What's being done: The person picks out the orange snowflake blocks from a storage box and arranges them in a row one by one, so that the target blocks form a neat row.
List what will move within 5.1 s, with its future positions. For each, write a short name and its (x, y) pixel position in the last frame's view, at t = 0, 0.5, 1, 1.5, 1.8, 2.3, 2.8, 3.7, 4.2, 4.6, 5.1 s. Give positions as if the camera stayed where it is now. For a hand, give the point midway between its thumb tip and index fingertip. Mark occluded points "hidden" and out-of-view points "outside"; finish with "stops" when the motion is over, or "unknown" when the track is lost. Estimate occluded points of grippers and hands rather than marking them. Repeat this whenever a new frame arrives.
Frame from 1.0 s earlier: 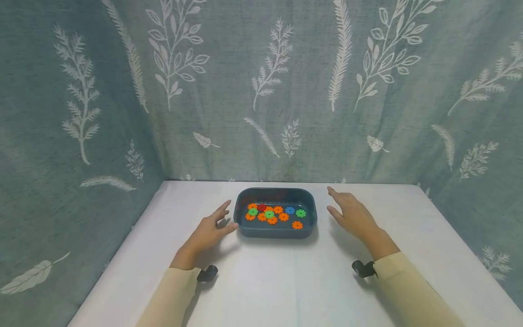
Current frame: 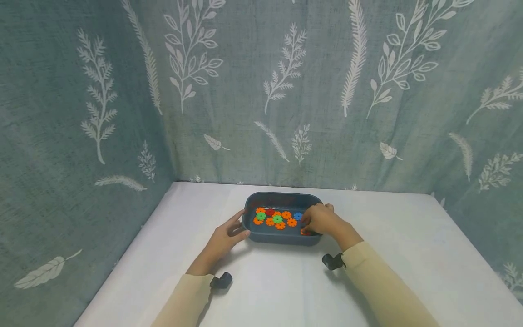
orange snowflake block: (304, 233) (304, 232) (301, 219) (304, 212) (309, 230) (309, 230) (299, 219) (322, 206) (335, 210) (334, 215) (334, 215)
right hand: (295, 227) (298, 230) (291, 219) (297, 208) (307, 205) (301, 226) (290, 218) (315, 205) (328, 208) (328, 214) (327, 215)

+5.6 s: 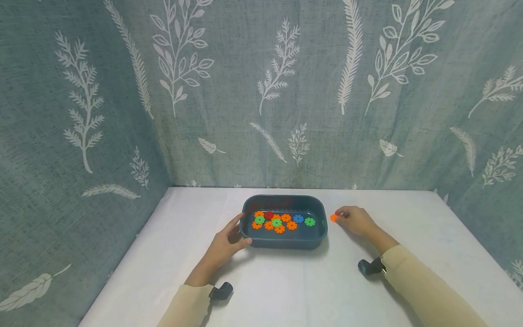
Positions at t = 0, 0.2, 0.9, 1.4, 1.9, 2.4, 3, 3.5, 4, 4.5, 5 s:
orange snowflake block: (292, 225) (292, 225) (292, 225) (292, 225) (292, 225) (292, 225) (291, 226) (288, 225) (293, 220) (305, 214) (315, 211)
right hand: (328, 217) (328, 215) (309, 201) (291, 206) (283, 218) (285, 226) (286, 226) (283, 224) (288, 219) (299, 213) (309, 210)

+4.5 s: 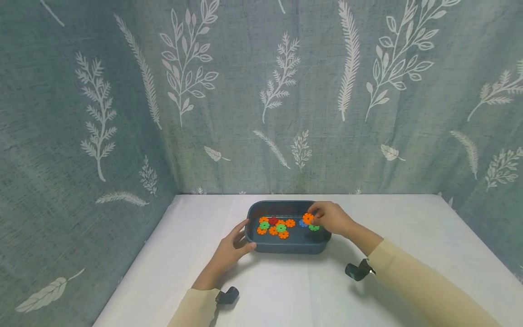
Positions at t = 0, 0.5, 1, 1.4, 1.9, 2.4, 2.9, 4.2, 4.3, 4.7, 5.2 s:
orange snowflake block: (308, 218) (318, 215) (333, 214) (340, 214) (348, 217) (351, 220) stops
right hand: (303, 217) (313, 214) (327, 213) (334, 213) (342, 216) (345, 220) (347, 220) (345, 223) (345, 223) (345, 223) (341, 216)

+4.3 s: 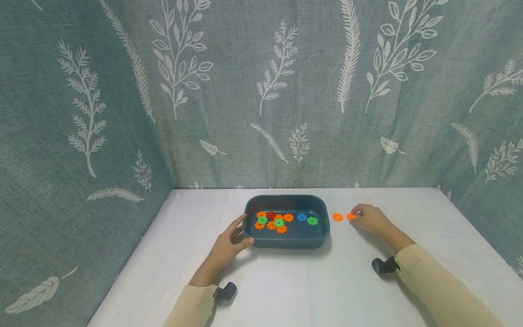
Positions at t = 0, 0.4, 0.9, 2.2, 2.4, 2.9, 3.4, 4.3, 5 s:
right hand: (343, 217) (343, 217) (339, 211) (289, 202) (284, 205) (282, 212) (282, 216) stops

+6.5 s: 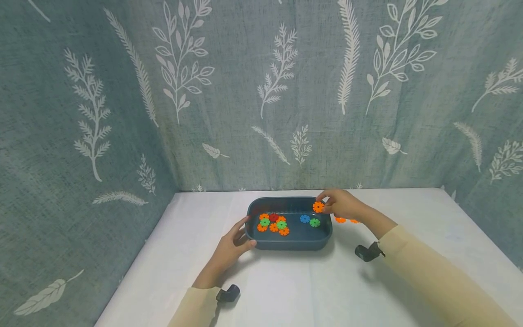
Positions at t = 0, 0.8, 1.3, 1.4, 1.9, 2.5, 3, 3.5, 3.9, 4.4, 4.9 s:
orange snowflake block: (318, 207) (342, 209) (357, 212) (359, 212) (366, 215) stops
right hand: (312, 206) (337, 207) (350, 209) (352, 209) (360, 214) (361, 216) (361, 218) (360, 217) (346, 208) (320, 201) (299, 201)

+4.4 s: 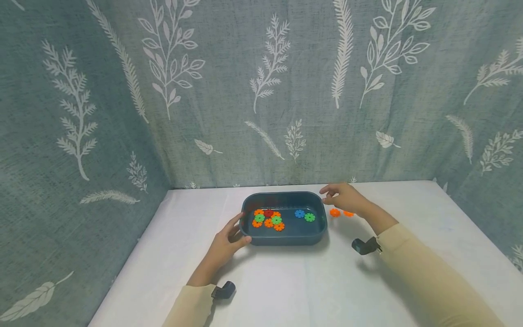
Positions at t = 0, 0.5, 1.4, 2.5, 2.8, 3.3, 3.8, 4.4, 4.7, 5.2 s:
orange snowflake block: (279, 227) (279, 227) (279, 227) (279, 227) (280, 226) (280, 221) (281, 216) (292, 213) (303, 211) (321, 207)
right hand: (314, 197) (293, 197) (268, 213) (273, 225) (274, 225) (275, 222) (274, 215) (285, 212) (295, 210) (314, 206)

